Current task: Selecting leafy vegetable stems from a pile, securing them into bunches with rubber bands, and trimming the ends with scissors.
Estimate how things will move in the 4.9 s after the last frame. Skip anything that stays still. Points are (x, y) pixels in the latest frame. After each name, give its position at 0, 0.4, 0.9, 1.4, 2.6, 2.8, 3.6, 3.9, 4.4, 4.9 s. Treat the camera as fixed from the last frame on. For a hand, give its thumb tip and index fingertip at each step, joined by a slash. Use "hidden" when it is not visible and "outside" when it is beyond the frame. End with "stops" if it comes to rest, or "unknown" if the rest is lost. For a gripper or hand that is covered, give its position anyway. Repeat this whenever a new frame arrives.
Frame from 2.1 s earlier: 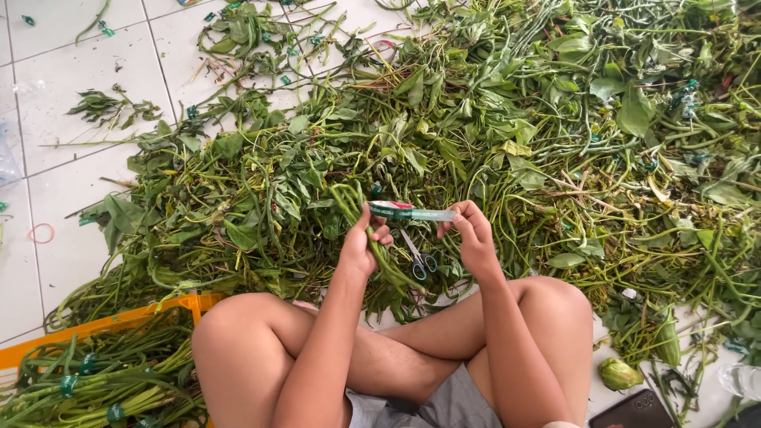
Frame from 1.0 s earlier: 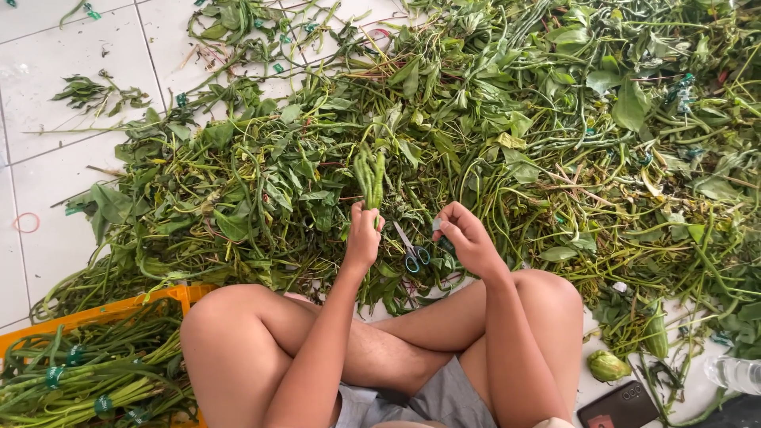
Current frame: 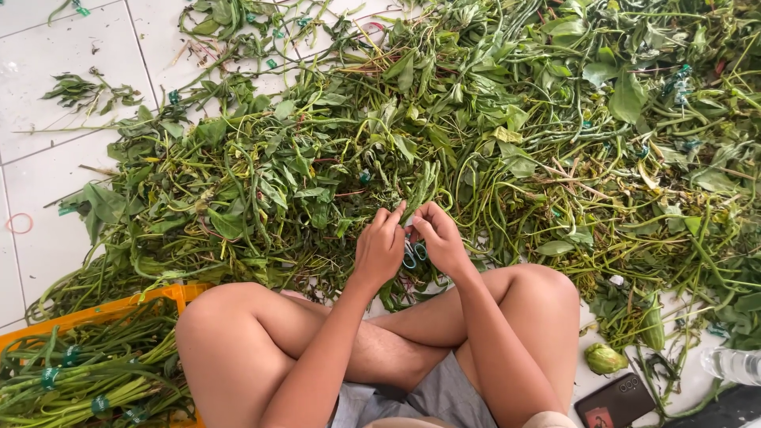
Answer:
taped bunch of long beans: (405, 214) (406, 217) (407, 218) (407, 218) (389, 207) (389, 207) (382, 211) stops
roll of green tape: (410, 235) hidden hidden hidden (396, 224) (396, 222) (390, 236) (392, 238) (393, 224) hidden
left hand: (397, 227)/(404, 203) (397, 227)/(400, 199) (400, 228)/(402, 197) (402, 229)/(401, 204) (389, 211)/(383, 203) (389, 209)/(385, 202) (379, 207)/(381, 211) (384, 207)/(387, 210) (379, 206)/(380, 205) (387, 210)/(383, 216)
right hand: (416, 217)/(414, 223) (415, 215)/(414, 219) (415, 212)/(412, 217) (416, 210)/(405, 213) (395, 239)/(402, 228) (388, 237)/(395, 230) (397, 222)/(397, 243) (394, 223)/(388, 240) (392, 222)/(384, 227) (396, 224)/(391, 231)

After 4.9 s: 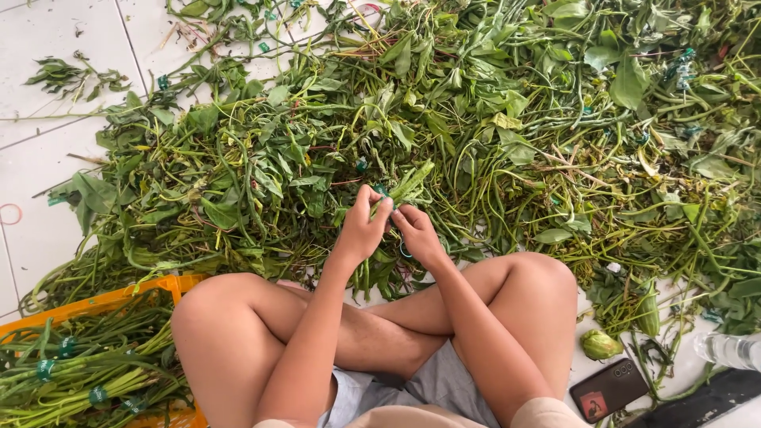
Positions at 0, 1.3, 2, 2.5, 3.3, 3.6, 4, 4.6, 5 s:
roll of green tape: hidden (391, 219) (394, 219) (396, 215) (392, 216) (398, 210) (399, 213) (398, 208) (401, 202)
left hand: (387, 199)/(383, 206) (381, 193)/(379, 204) (378, 191)/(380, 207) (381, 194)/(383, 207) (376, 192)/(376, 200) (387, 197)/(394, 207) (403, 209)/(383, 204) (383, 199)/(376, 208) (381, 194)/(375, 204)
right hand: (396, 214)/(391, 221) (394, 215)/(382, 215) (392, 212)/(389, 226) (392, 211)/(399, 229) (400, 210)/(388, 216) (399, 211)/(401, 220) (402, 211)/(401, 213) (402, 206)/(392, 197) (421, 199)/(425, 200)

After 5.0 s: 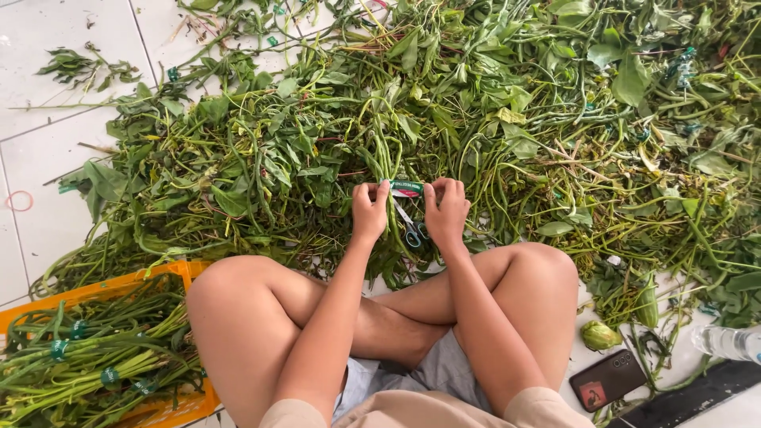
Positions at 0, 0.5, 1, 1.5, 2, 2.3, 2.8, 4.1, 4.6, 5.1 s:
taped bunch of long beans: (385, 190) (386, 189) (383, 190) (380, 198) (372, 209) (367, 209) (369, 211) stops
roll of green tape: (407, 189) (405, 184) (403, 183) (400, 187) (392, 194) (390, 193) (396, 196) stops
scissors with black and blue handles: (410, 227) (408, 231) (414, 233) (433, 281) (418, 277) (405, 274) (392, 276) (394, 267) (392, 262) (390, 261)
left hand: (387, 182)/(381, 193) (386, 182)/(379, 193) (384, 183)/(377, 192) (377, 189)/(369, 198) (370, 201)/(363, 208) (364, 203)/(361, 212) (366, 204)/(363, 213) (368, 209)/(366, 220) stops
right hand: (425, 186)/(430, 187) (415, 238)/(429, 231) (415, 241)/(433, 240) (429, 257)/(427, 276) (429, 250)/(411, 274) (421, 248)/(404, 272) (404, 254)/(392, 279) (403, 252)/(391, 279) (402, 250)/(388, 275) (400, 249)/(385, 275)

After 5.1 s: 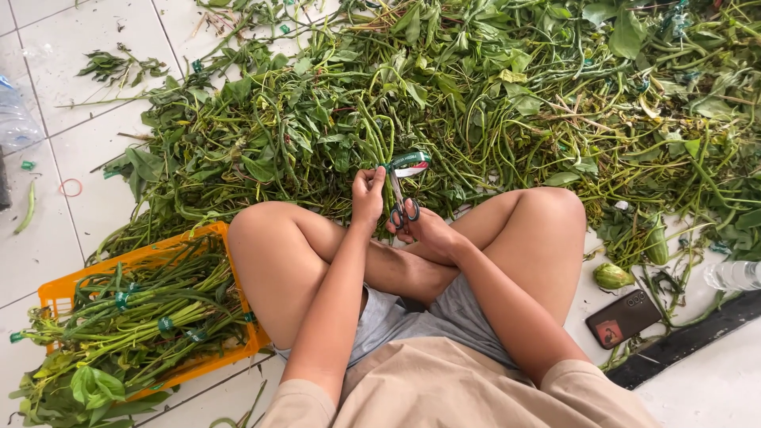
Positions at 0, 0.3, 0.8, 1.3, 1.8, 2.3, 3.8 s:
taped bunch of long beans: (384, 171) (384, 171) (380, 171) (377, 183) (374, 180) (389, 182) (203, 253)
roll of green tape: (410, 164) (410, 164) (413, 161) (415, 148) stops
scissors with black and blue handles: (401, 202) (401, 201) (405, 198) (414, 204) (426, 183) (429, 202) (429, 202)
left hand: (382, 168)/(380, 179) (382, 169)/(380, 179) (375, 168)/(374, 177) (363, 169)/(377, 181) (381, 169)/(382, 182) (390, 170)/(396, 183) (207, 251)/(205, 247)
right hand: (410, 193)/(398, 220) (409, 192)/(399, 219) (412, 191)/(404, 216) (411, 199)/(409, 218) (422, 195)/(431, 199) (406, 193)/(404, 187) (383, 246)/(368, 226)

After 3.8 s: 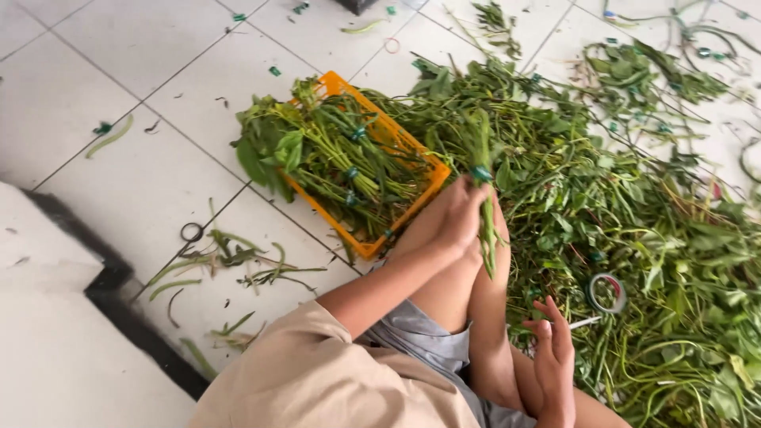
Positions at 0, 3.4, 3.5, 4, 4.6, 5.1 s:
left hand: (487, 187)/(485, 184) outside (760, 334)/outside (595, 327)/(590, 325) (594, 322)/(590, 322) (623, 338)/(623, 342)
right hand: (542, 324)/(548, 299) outside outside (615, 330)/(620, 328) (632, 331)/(638, 333) (642, 320)/(649, 318)

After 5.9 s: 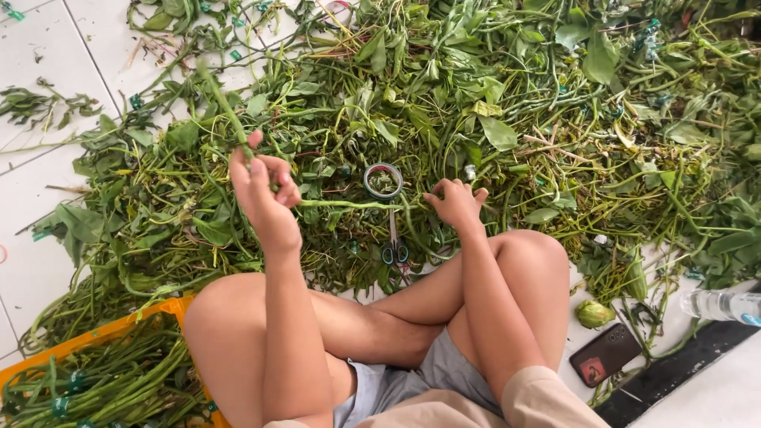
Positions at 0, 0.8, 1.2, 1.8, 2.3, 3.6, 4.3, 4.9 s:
long green bean: (264, 176) (348, 168) (329, 166) (347, 175) (402, 180) (352, 165) (386, 185) (361, 152)
long green bean: hidden (399, 197) (469, 156) (387, 197) (404, 186) (416, 169) (390, 188) (370, 150)
left hand: (254, 156)/(259, 132) (353, 168)/(346, 151) (337, 166)/(347, 161) (360, 168)/(363, 166) (403, 203)/(412, 216) (348, 167)/(361, 159) (380, 199)/(368, 137) (330, 157)/(336, 150)
right hand: (425, 197)/(437, 195) (391, 207)/(404, 214) (478, 147)/(458, 142) (394, 185)/(380, 189) (400, 181)/(396, 166) (420, 181)/(398, 183) (392, 195)/(377, 193) (407, 186)/(407, 196)

